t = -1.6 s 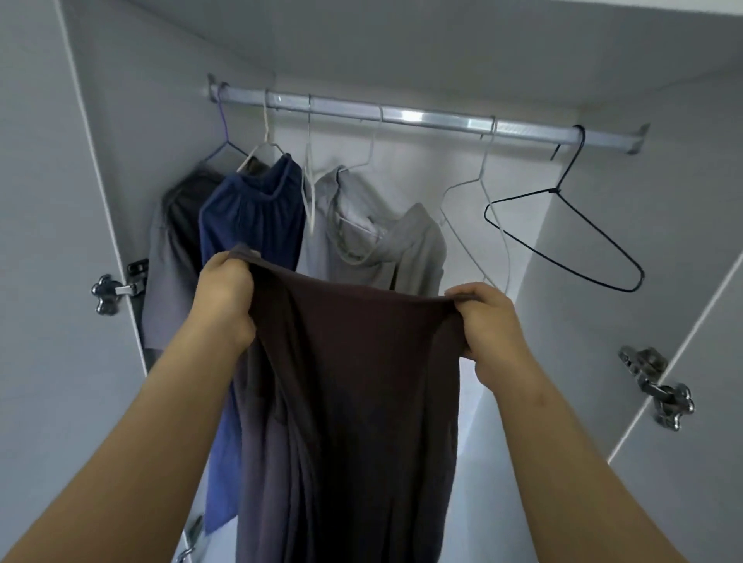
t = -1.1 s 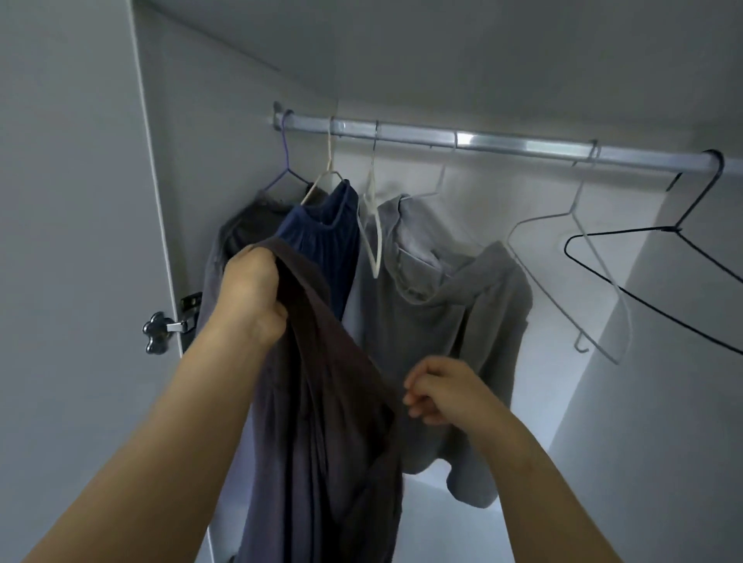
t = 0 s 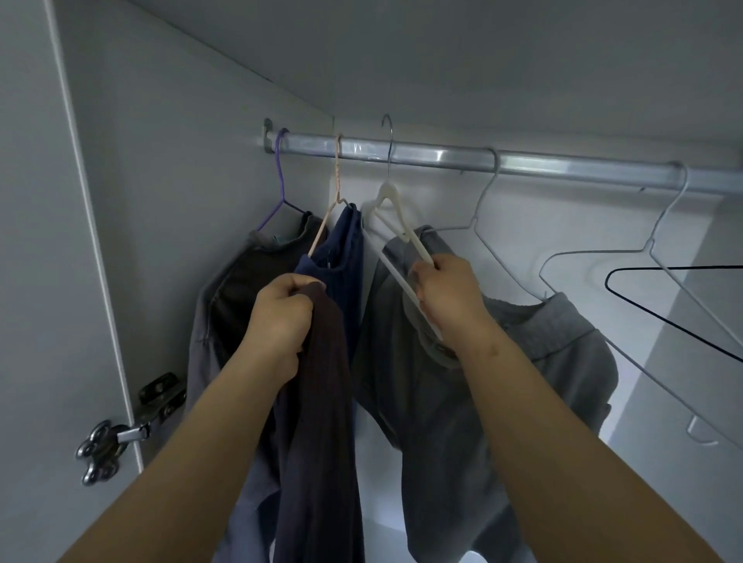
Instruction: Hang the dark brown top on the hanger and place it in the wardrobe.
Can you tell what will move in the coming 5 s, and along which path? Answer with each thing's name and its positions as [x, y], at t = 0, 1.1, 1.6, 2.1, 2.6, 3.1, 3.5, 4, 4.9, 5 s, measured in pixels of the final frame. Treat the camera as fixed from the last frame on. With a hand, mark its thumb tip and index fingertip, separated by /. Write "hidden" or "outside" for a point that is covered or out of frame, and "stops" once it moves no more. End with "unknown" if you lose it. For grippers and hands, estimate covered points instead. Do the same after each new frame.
dark brown top: [319, 430] outside outside outside outside outside outside outside outside outside
cream hanger with metal hook: [392, 226] [571, 559] outside outside outside outside outside outside outside outside
left hand: [316, 286]/[326, 283] [527, 504]/[544, 510] outside [518, 521]/[524, 531] [436, 423]/[446, 450] [455, 441]/[440, 457] [450, 427]/[434, 440] [439, 418]/[424, 443] [447, 440]/[458, 470] [469, 449]/[492, 482]
right hand: [420, 259]/[414, 277] outside outside outside outside outside outside outside outside outside

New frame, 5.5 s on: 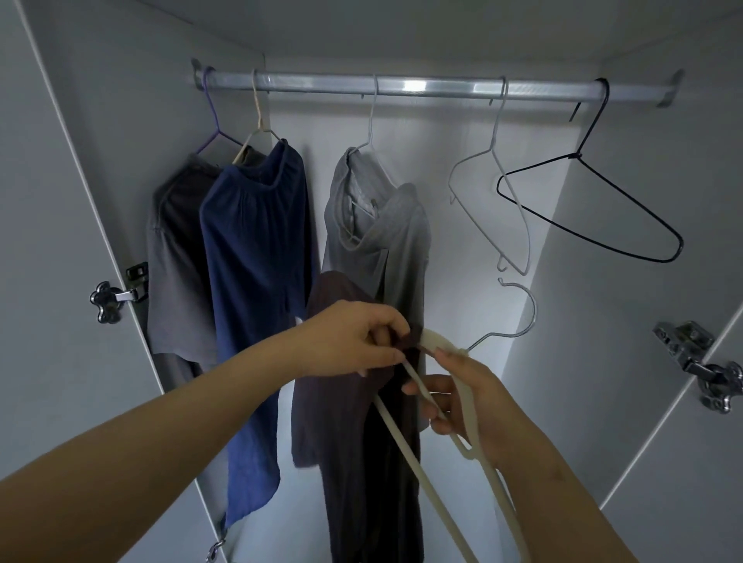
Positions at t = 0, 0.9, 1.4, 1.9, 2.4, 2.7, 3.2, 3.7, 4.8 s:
dark brown top: [358, 435] [334, 392] [329, 382] [352, 396] [348, 391] [356, 390] [339, 380] [337, 415] [351, 431]
cream hanger with metal hook: [439, 377] [428, 246] [390, 234] [400, 248] [394, 232] [389, 231] [363, 197] [339, 278] [370, 320]
left hand: [405, 349]/[414, 344] [388, 247]/[383, 250] [357, 237]/[361, 245] [362, 245]/[364, 257] [357, 233]/[360, 247] [350, 230]/[354, 242] [325, 199]/[325, 217] [307, 271]/[320, 265] [337, 317]/[317, 324]
right hand: [425, 348]/[406, 356] [424, 363]/[420, 379] [390, 335]/[378, 346] [399, 350]/[395, 330] [417, 361]/[425, 375] [411, 366]/[423, 380] [426, 422]/[430, 435] [458, 385]/[444, 388] [499, 307]/[486, 323]

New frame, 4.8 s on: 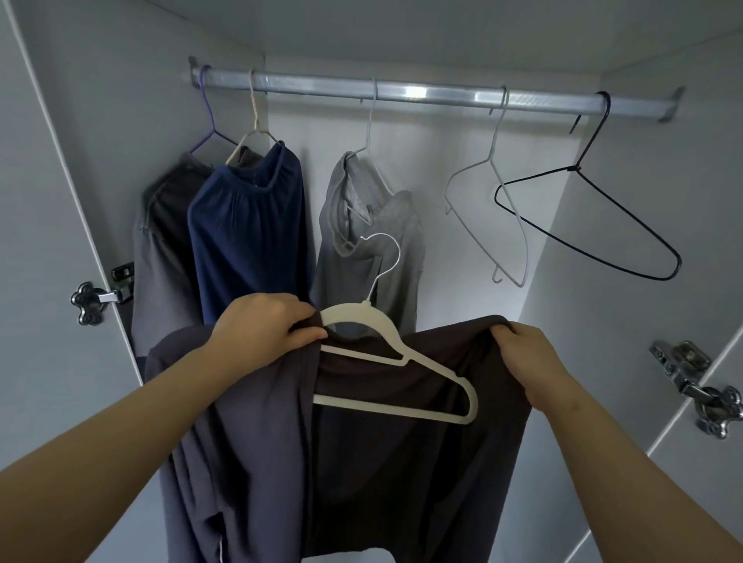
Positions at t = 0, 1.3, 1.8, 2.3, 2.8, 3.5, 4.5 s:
dark brown top: [337, 447] [355, 444] [339, 419] [361, 432] [369, 435] [305, 412] [362, 420]
cream hanger with metal hook: [360, 331] [381, 320] [369, 305] [381, 318] [382, 316] [301, 273] [356, 280]
left hand: [326, 327]/[306, 333] [348, 312]/[335, 311] [335, 305]/[333, 297] [314, 282]/[335, 272] [383, 291]/[378, 296] [300, 244]/[297, 260] [360, 253]/[349, 268]
right hand: [494, 321]/[479, 337] [487, 311]/[465, 310] [425, 332]/[421, 295] [420, 344]/[420, 348] [433, 330]/[430, 328] [518, 312]/[502, 314] [435, 308]/[432, 285]

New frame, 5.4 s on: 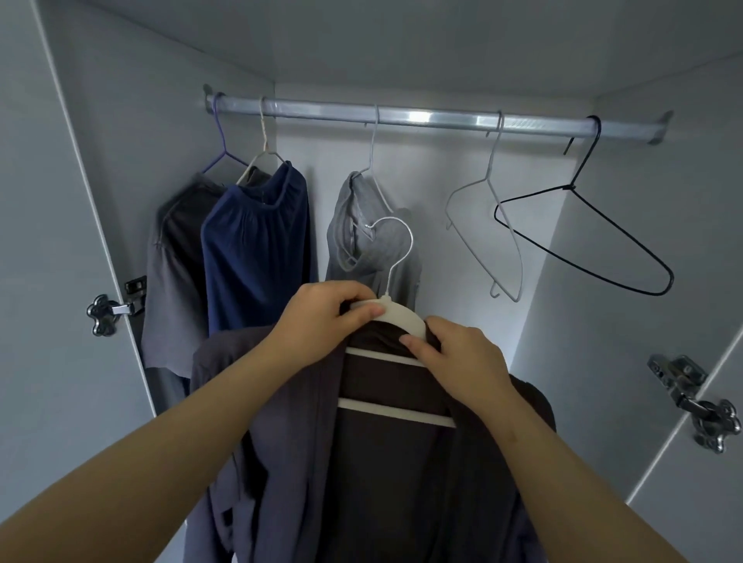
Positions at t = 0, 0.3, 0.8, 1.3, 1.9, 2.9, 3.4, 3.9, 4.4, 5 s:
dark brown top: [377, 459] [390, 454] [410, 437] [382, 437] [346, 363] [298, 233] [286, 251] [280, 243] [280, 243] hidden
cream hanger with metal hook: [384, 329] [405, 332] [431, 319] [400, 326] [329, 270] [303, 152] [306, 153] [310, 147] hidden hidden
left hand: [382, 308]/[380, 307] [334, 325]/[342, 307] [255, 324]/[275, 304] [285, 316]/[295, 298] [281, 272]/[292, 269] [273, 175]/[279, 170] [267, 200]/[279, 197] [362, 219]/[371, 211] [538, 446]/[555, 451] outside
right hand: [399, 328]/[420, 340] [421, 332]/[444, 352] [448, 323]/[474, 350] [422, 337]/[439, 359] [350, 299]/[335, 285] [314, 175]/[320, 164] [308, 181]/[318, 177] [377, 242]/[372, 231] [571, 478]/[567, 472] outside

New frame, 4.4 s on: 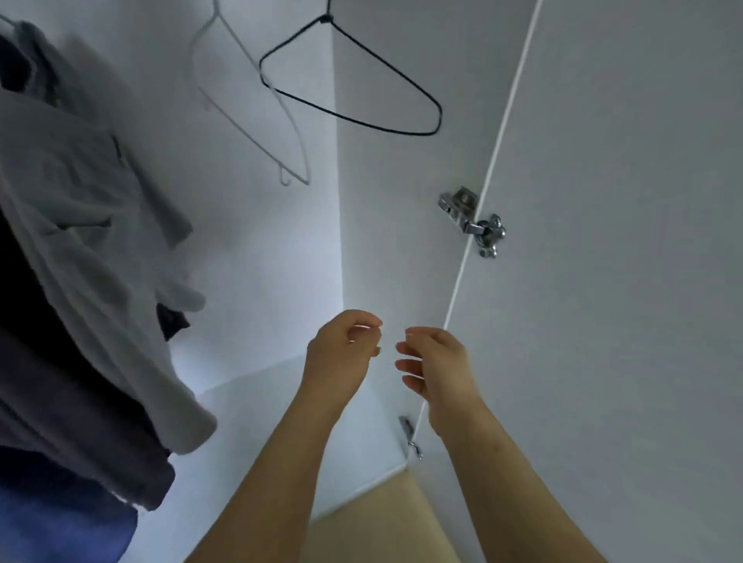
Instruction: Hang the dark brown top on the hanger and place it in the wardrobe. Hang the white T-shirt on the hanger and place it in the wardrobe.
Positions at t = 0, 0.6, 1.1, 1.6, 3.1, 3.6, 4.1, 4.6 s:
left hand: [375, 323]/[389, 322] outside outside unknown
right hand: [408, 336]/[403, 332] outside outside unknown

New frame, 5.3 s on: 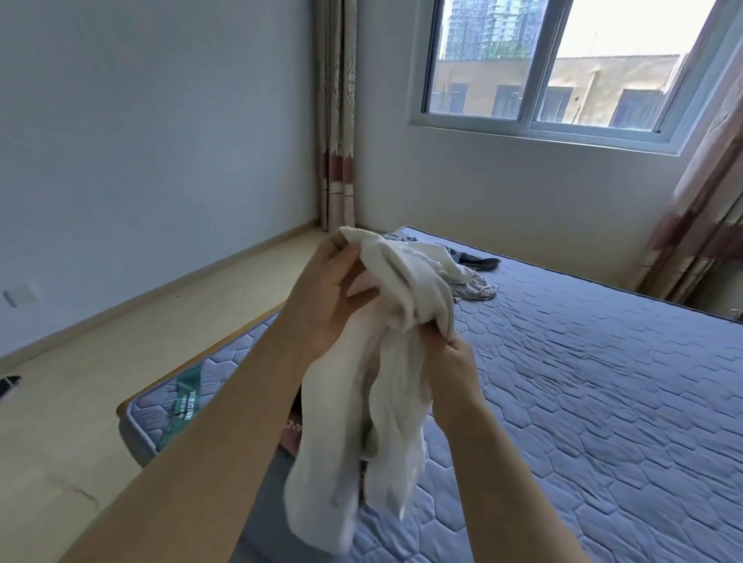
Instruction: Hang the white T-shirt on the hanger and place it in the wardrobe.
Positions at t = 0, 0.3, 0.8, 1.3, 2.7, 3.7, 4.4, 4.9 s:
white T-shirt: [369, 377] [427, 399] [376, 417] [389, 427] [387, 455] [260, 475] hidden hidden
left hand: [370, 245]/[372, 241] [412, 380]/[419, 367] [357, 280]/[367, 280] [421, 368]/[420, 328] [376, 362]/[384, 360] [94, 477]/[117, 442] unknown
right hand: [420, 319]/[410, 327] [463, 268]/[446, 267] [411, 359]/[403, 342] [423, 303]/[410, 311] [382, 363]/[391, 361] [325, 387]/[314, 367] outside unknown

